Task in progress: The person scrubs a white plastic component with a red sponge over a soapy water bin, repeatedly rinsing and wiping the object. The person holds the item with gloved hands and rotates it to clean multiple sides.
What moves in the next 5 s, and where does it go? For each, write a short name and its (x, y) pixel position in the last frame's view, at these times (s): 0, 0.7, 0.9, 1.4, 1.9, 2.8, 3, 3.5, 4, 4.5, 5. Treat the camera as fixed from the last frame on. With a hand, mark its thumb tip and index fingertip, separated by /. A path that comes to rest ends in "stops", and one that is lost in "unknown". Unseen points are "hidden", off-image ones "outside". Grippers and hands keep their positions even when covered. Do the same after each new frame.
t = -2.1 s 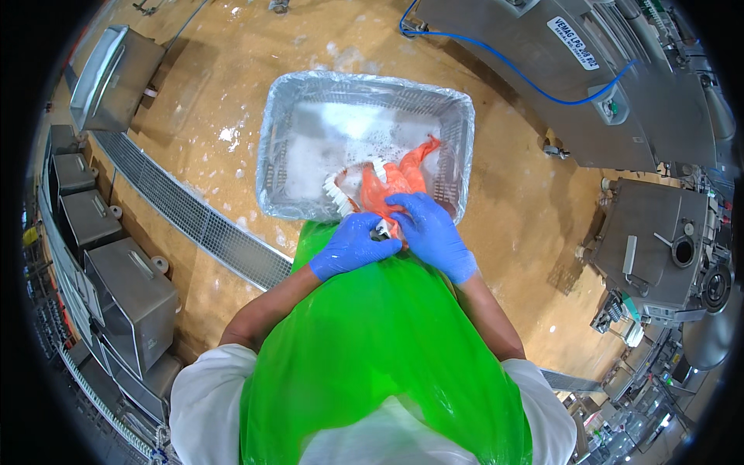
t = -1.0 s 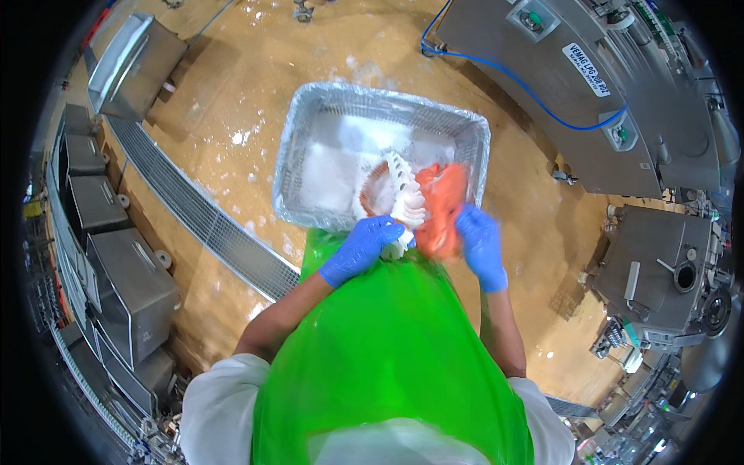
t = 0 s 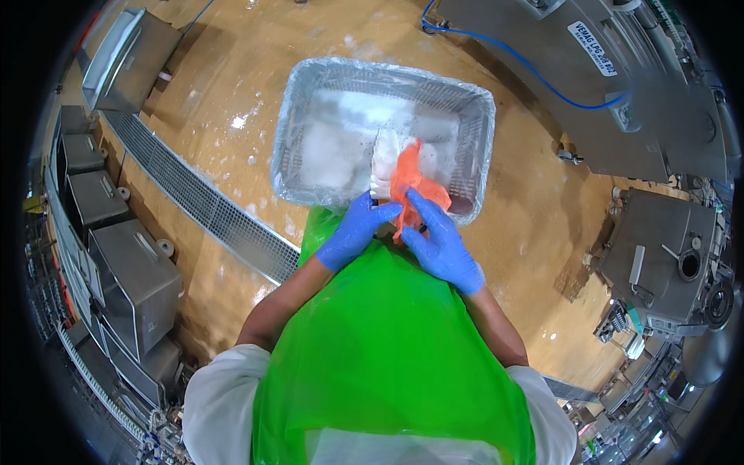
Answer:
white segmented plastic chain loop: (386, 171) (388, 168) (412, 179) (405, 175) (407, 183) (399, 183) (404, 184) (404, 188) (403, 178) (404, 178) (398, 189)
red-orange scrubbing cloth: (415, 189) (425, 199) (426, 216) (464, 201) (441, 224) (431, 218) (436, 220) (433, 224) (431, 218) (437, 218) (432, 222)
left hand: (397, 212)/(400, 194) (397, 206)/(403, 182) (415, 231)/(428, 202) (405, 217)/(415, 201) (406, 235)/(416, 225) (400, 241)/(411, 233) (406, 238)/(417, 233) (400, 241)/(418, 227) (408, 238)/(420, 219) (410, 247)/(422, 221) (395, 226)/(404, 214)
right hand: (400, 231)/(409, 190) (430, 235)/(424, 214) (423, 240)/(416, 225) (500, 198)/(477, 179) (441, 249)/(431, 230) (421, 254)/(416, 236) (426, 254)/(422, 240) (429, 258)/(417, 243) (424, 252)/(403, 226) (425, 257)/(408, 228) (431, 256)/(420, 248)

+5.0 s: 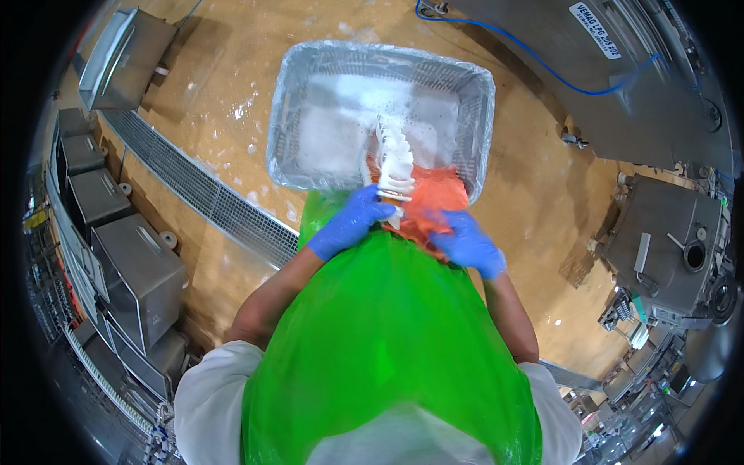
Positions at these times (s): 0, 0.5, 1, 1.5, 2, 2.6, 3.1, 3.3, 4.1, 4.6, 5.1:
white segmented plastic chain loop: (394, 169) (396, 167) (404, 160) (401, 157) (403, 169) (396, 172) (406, 169) (406, 158) (407, 169) (406, 177) (377, 178)
red-orange scrubbing cloth: (431, 202) (430, 185) (440, 201) (440, 195) (441, 203) (440, 199) (449, 209) (440, 193) (447, 211) (445, 213) (427, 162)
left hand: (392, 206)/(401, 194) (405, 216)/(414, 209) (413, 215)/(421, 204) (408, 219)/(414, 214) (399, 209)/(410, 203) (390, 198)/(408, 195) (403, 212)/(417, 208) (409, 216)/(416, 210) (406, 219)/(415, 214) (400, 221)/(412, 217) (367, 213)/(390, 209)
right hand: (430, 238)/(419, 230) (418, 207)/(424, 185) (434, 240)/(424, 219) (430, 232)/(411, 205) (441, 233)/(428, 212) (445, 210)/(440, 213) (456, 235)/(441, 216) (433, 230)/(413, 202) (444, 238)/(420, 213) (443, 249)/(421, 225) (435, 123)/(444, 107)

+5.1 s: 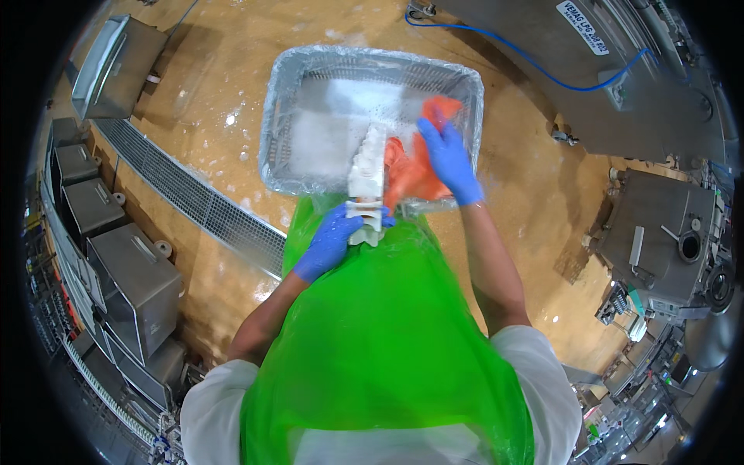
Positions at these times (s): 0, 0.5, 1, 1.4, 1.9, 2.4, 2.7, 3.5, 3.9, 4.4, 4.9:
white segmented plastic chain loop: (369, 183) (276, 189) (333, 154) (399, 163) (374, 157) (385, 171) (383, 163) (394, 180) (401, 184) (399, 179) (397, 173)
red-orange scrubbing cloth: (417, 165) (375, 131) (411, 134) (442, 173) (420, 176) (429, 186) (428, 191) (433, 189) (434, 192) (430, 187) (430, 181)
left hand: (359, 217)/(382, 212) (254, 237)/(269, 219) (335, 192)/(349, 178) (391, 198)/(402, 196) (392, 213)/(398, 205) (389, 225)/(399, 212) (398, 224)/(404, 214) (385, 206)/(401, 200) (390, 220)/(395, 200) (395, 222)/(399, 198) (404, 213)/(412, 197)
right hand: (425, 126)/(433, 110) (406, 172)/(411, 152) (443, 154)/(450, 161) (420, 219)/(414, 205) (417, 231)/(399, 204) (426, 246)/(408, 217) (417, 243)/(394, 211) (441, 245)/(415, 217) (431, 250)/(419, 229) (429, 230)/(430, 223) (430, 209)/(440, 208)

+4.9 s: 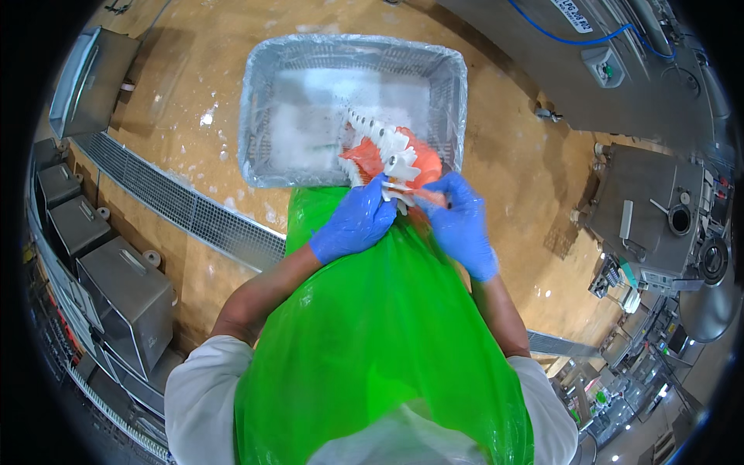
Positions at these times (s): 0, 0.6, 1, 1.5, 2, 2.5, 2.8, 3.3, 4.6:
white segmented plastic chain loop: (384, 159) (380, 156) (365, 170) (375, 158) (385, 149) (381, 147) (385, 149) (377, 147) (376, 147)
red-orange scrubbing cloth: (418, 165) (436, 174) (412, 167) (415, 163) (415, 170) (413, 161) (386, 154) (397, 159) (406, 144)
left hand: (394, 200)/(400, 182) (381, 194)/(395, 188) (379, 209)/(386, 205) (370, 190)/(385, 189) (390, 188)/(393, 159) (393, 187)/(398, 164) (392, 190)/(399, 174) (398, 199)/(400, 181) (389, 196)/(399, 182)
right hand: (421, 194)/(431, 193) (467, 181)/(454, 180) (415, 225)/(378, 187) (436, 222)/(417, 207) (418, 214)/(412, 206) (425, 196)/(421, 184) (419, 196)/(419, 188) (415, 183)/(421, 181) (408, 184)/(407, 183)

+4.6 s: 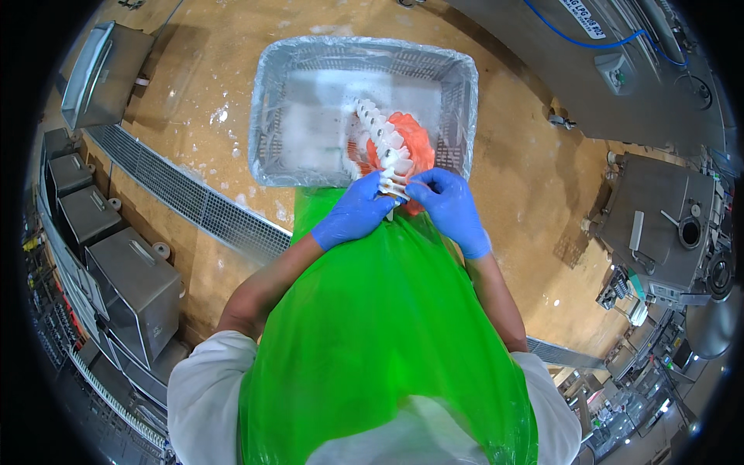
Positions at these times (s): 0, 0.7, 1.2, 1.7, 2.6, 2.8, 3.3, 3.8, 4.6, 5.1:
white segmented plastic chain loop: (381, 151) (384, 150) (382, 147) (364, 148) (322, 145) (291, 150) (297, 132) (413, 137) (392, 153) (390, 159)
red-orange scrubbing cloth: (412, 149) (425, 152) (427, 153) (410, 146) (412, 124) (391, 112) (403, 127) (447, 144) (443, 177) (439, 182)
left hand: (393, 200)/(404, 187) (391, 194)/(404, 179) (390, 194)/(400, 184) (388, 202)/(400, 184) (318, 164)/(328, 143) (284, 172)/(292, 161) (298, 150)/(305, 137) (412, 175)/(422, 163) (399, 195)/(406, 179) (400, 207)/(411, 191)
right hand: (412, 189)/(412, 188) (422, 190)/(422, 183) (419, 180)/(417, 166) (408, 194)/(409, 183) (472, 101)/(467, 97) (409, 107)/(409, 108) (379, 171)/(383, 164) (436, 178)/(425, 170) (434, 210)/(425, 199) (444, 210)/(433, 200)

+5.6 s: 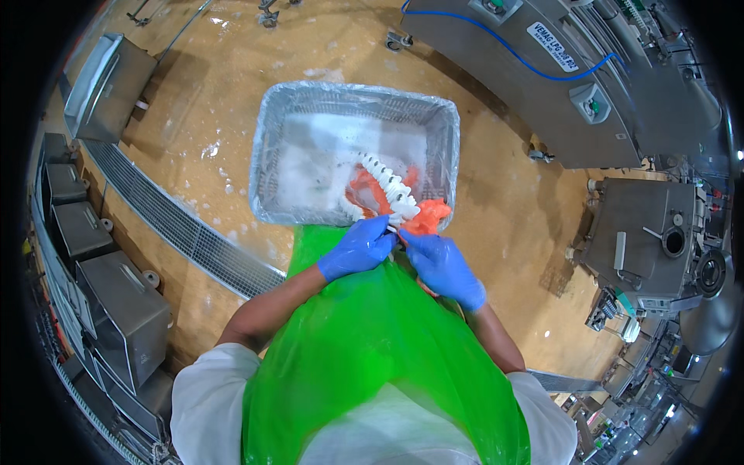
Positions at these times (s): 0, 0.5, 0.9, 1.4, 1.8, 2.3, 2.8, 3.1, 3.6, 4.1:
red-orange scrubbing cloth: (427, 216) (424, 221) (426, 221) (420, 224) (418, 225) (418, 226) (420, 213) (416, 207) (401, 215) (396, 222)
left hand: (394, 237)/(400, 226) (389, 237)/(402, 228) (386, 246)/(396, 239) (379, 245)/(388, 227) (375, 243)/(381, 227) (377, 227)/(386, 223) (375, 238)/(385, 234) (374, 230)/(386, 225) (383, 235)/(389, 239) (378, 236)/(386, 244)
right hand: (414, 254)/(403, 238) (428, 247)/(421, 220) (420, 262)/(410, 242) (408, 262)/(382, 237) (409, 261)/(384, 237) (419, 241)/(410, 235) (396, 234)/(387, 222) (414, 231)/(409, 225) (391, 224)/(393, 201) (383, 231)/(394, 216)

